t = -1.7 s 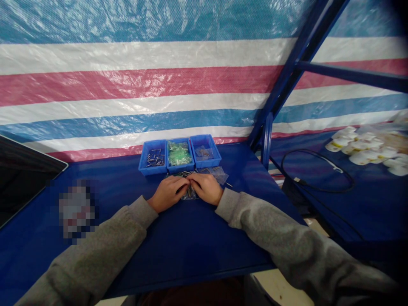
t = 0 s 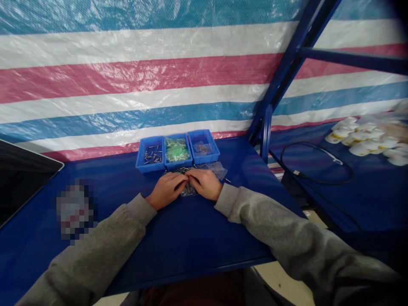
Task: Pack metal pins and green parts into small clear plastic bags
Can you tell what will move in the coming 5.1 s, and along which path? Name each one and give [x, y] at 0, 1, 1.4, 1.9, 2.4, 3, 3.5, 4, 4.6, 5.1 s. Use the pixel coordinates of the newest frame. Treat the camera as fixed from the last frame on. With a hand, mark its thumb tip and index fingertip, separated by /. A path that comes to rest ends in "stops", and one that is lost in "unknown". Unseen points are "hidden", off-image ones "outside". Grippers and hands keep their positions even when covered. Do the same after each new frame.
small clear plastic bag: [187, 188] [181, 184] [179, 184] [184, 178] [183, 177] [181, 173] [182, 173] [199, 152] [199, 146] [199, 146]
stack of clear plastic bags: [217, 170] [217, 170] [217, 170] [217, 170] [217, 170] [217, 170] [217, 170] [217, 170] [217, 170] [198, 177]
left hand: [186, 184]/[188, 182] [179, 176]/[181, 173] [177, 175]/[178, 169] [181, 178]/[182, 176] [180, 178]/[180, 172] [173, 174]/[175, 172] [176, 175]/[178, 168] [174, 173]/[175, 167] [173, 174]/[176, 171] [180, 192]/[173, 173]
right hand: [190, 178]/[185, 179] [190, 177]/[185, 177] [188, 182]/[183, 182] [191, 177]/[188, 177] [190, 176]/[185, 176] [192, 173]/[186, 169] [190, 175]/[188, 176] [203, 157]/[202, 160] [199, 164]/[197, 164] [197, 188]/[208, 166]

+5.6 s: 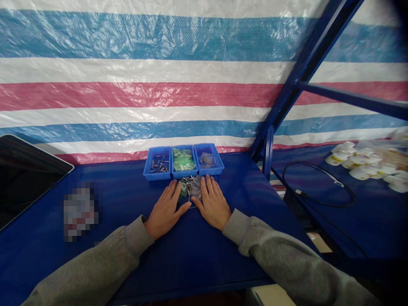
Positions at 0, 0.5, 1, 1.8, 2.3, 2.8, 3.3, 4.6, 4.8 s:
small clear plastic bag: hidden hidden hidden [190, 174] [194, 183] stops
left hand: [189, 206]/[183, 184] [191, 211]/[184, 184] [188, 202]/[184, 184] [181, 181]/[184, 176] [187, 183]/[189, 178] stops
right hand: [194, 198]/[202, 179] [202, 205]/[200, 183] [201, 203]/[204, 180] [203, 176]/[199, 175] [201, 180]/[195, 177] [198, 180]/[192, 177] [198, 181]/[192, 180] [197, 183]/[192, 176] [202, 182]/[193, 179]

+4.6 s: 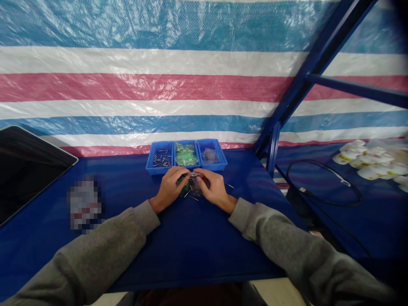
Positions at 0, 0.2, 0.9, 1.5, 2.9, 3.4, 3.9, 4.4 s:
right hand: [198, 178]/[193, 171] [203, 177]/[194, 173] [202, 178]/[196, 176] [200, 177]/[197, 166] [200, 176]/[196, 178] [200, 175]/[196, 175] [197, 176]/[197, 181] [198, 176]/[198, 183]

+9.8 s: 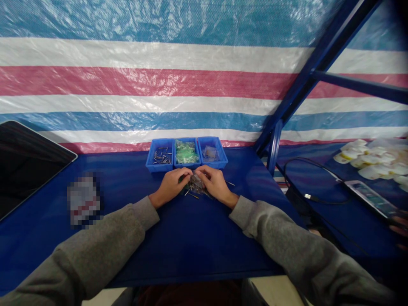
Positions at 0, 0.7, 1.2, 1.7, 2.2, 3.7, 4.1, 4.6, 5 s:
right hand: [199, 173]/[195, 174] [198, 174]/[194, 177] [198, 174]/[193, 177] [198, 174]/[193, 177] [197, 175]/[194, 177] [200, 172]/[199, 167] [201, 171]/[200, 166] [206, 167]/[198, 169] [201, 170]/[195, 172]

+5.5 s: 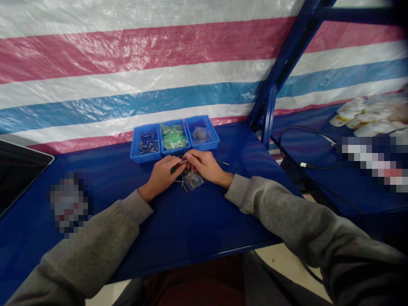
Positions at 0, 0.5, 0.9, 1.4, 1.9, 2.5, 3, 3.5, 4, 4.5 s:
small clear plastic bag: [186, 163] [185, 163] [183, 163] [181, 158] [183, 161] [180, 161] [181, 164] [180, 165] [177, 170] [178, 167]
left hand: [185, 167]/[184, 168] [186, 167]/[185, 167] [180, 164]/[179, 163] [174, 161]/[176, 159] [178, 164]/[179, 160] [173, 159]/[174, 155] [177, 161]/[177, 160] [174, 160]/[175, 170] [176, 159]/[173, 172] [173, 158]/[178, 166]
right hand: [188, 156]/[183, 160] [187, 158]/[183, 162] [186, 159]/[184, 164] [192, 157]/[182, 150] [186, 160]/[186, 161] [189, 160]/[183, 155] [187, 160]/[184, 161] [190, 161]/[179, 153] [186, 166]/[180, 166] [186, 166]/[183, 167]

